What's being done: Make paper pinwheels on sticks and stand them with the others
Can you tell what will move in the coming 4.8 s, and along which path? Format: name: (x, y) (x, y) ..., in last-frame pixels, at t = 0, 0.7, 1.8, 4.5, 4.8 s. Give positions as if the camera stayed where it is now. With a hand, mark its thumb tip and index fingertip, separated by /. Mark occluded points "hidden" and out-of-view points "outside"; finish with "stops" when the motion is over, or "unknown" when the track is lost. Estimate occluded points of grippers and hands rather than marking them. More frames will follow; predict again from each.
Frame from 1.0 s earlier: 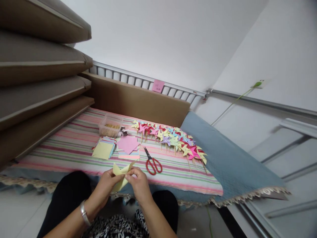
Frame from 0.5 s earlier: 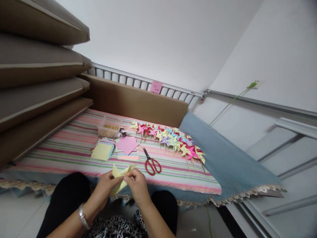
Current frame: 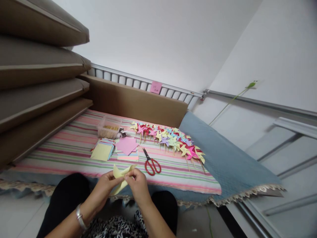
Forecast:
yellow paper pinwheel: (121, 178) (122, 177) (109, 175) (90, 165) (100, 167)
thin wooden stick: hidden hidden hidden (111, 134) (108, 154)
left hand: (125, 176)/(127, 172) (126, 177)/(128, 173) (112, 173)/(114, 173) (94, 163)/(94, 165) (97, 164)/(99, 166)
right hand: (126, 176)/(127, 177) (127, 176)/(127, 178) (114, 175)/(114, 178) (112, 137)/(111, 137) (114, 156)/(108, 157)

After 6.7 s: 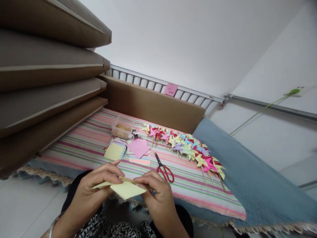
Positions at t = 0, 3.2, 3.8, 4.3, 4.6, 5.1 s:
yellow paper pinwheel: (123, 189) hidden (160, 136) stops
thin wooden stick: (131, 180) hidden (156, 142) stops

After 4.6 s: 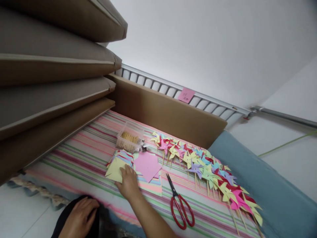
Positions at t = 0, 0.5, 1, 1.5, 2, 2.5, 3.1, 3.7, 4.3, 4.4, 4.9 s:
yellow paper square: (115, 170) (120, 164) (121, 167) (121, 171) (116, 187) (120, 193) (131, 202) (120, 199) (128, 215) (129, 216) (133, 217)
red-handled scissors: (178, 201) (178, 201) (178, 201) (178, 201) (178, 201) (178, 201) (199, 236) outside outside outside outside
left hand: (99, 211)/(100, 206) (98, 211)/(101, 207) (98, 212)/(100, 211) (99, 213)/(100, 211) (119, 189)/(122, 186) (123, 198)/(122, 188) (140, 221)/(137, 196) (127, 219)/(123, 196) outside/(135, 215) outside/(136, 217) outside/(141, 213)
right hand: (115, 184)/(120, 168) (122, 171)/(121, 174) (123, 173)/(124, 173) (124, 172)/(125, 175) (123, 204)/(118, 199) (184, 212)/(181, 200) outside/(182, 225) outside outside outside outside

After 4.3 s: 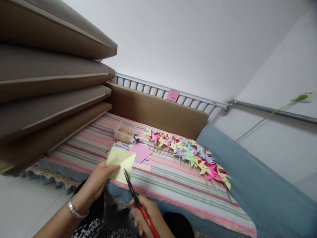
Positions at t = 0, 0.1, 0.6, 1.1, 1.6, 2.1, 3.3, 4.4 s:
yellow paper square: (120, 165) (121, 165) (123, 166) (123, 166) (122, 167) (121, 171) (120, 171) (120, 175)
red-handled scissors: (139, 206) (139, 206) (141, 208) (142, 208) (141, 210) (161, 209) (146, 204) (143, 217)
left hand: (123, 166)/(124, 162) (123, 166)/(124, 163) (127, 167)/(127, 162) (127, 167)/(127, 162) (126, 169)/(126, 164) (123, 172)/(125, 168) (124, 171)/(125, 168) (124, 174)/(126, 170)
right hand: (129, 208)/(129, 206) (129, 209)/(128, 206) (133, 213)/(132, 208) (131, 214)/(132, 210) (131, 215)/(132, 211) (152, 214)/(150, 198) (136, 200)/(136, 193) (133, 221)/(131, 222)

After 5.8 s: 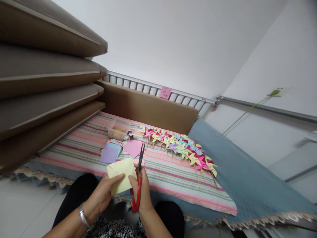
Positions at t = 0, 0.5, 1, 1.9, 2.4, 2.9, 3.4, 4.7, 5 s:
yellow paper square: (122, 176) (110, 169) (112, 172) (112, 170) (122, 189) (125, 176) (113, 171) stops
red-handled scissors: (139, 177) (138, 205) (135, 205) (137, 208) (143, 177) (142, 174) (138, 186) (137, 205) (138, 205)
left hand: (125, 174)/(128, 168) (114, 167)/(117, 165) (115, 170)/(119, 166) (114, 168)/(117, 166) (126, 188)/(129, 185) (121, 172)/(125, 169) (117, 170)/(119, 165) stops
right hand: (130, 176)/(134, 166) (130, 207)/(129, 206) (127, 210)/(125, 210) (135, 218)/(129, 212) (135, 184)/(135, 170) (134, 174)/(136, 165) (128, 187)/(129, 179) (128, 211)/(129, 211) (129, 210)/(129, 212)

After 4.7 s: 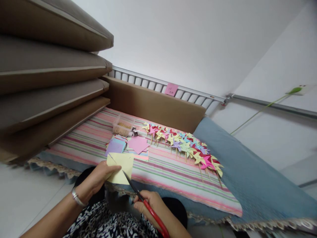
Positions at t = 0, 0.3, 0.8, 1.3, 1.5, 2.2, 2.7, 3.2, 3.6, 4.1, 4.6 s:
yellow paper square: (120, 168) (120, 168) (116, 161) (120, 156) (124, 154) (132, 158) (128, 158) (133, 160) (133, 158) (125, 163) (127, 165)
red-handled scissors: (143, 200) (143, 200) (153, 209) (169, 168) (167, 165) (169, 168) stops
left hand: (122, 167)/(125, 161) (123, 167)/(125, 161) (119, 161)/(120, 159) (121, 157)/(122, 154) (125, 156)/(127, 152) (133, 157)/(134, 154) (129, 158)/(131, 153) (134, 161)/(136, 156) (128, 160)/(133, 159) (124, 163)/(125, 159) (128, 165)/(128, 162)
right hand: (134, 205)/(134, 205) (134, 204)/(134, 206) (151, 205)/(142, 201) (169, 172)/(168, 165) (167, 169)/(166, 163) (141, 157)/(140, 159) (143, 167)/(142, 159) (141, 165)/(138, 162) (138, 165)/(134, 163) (132, 176)/(127, 171) (132, 178)/(129, 178)

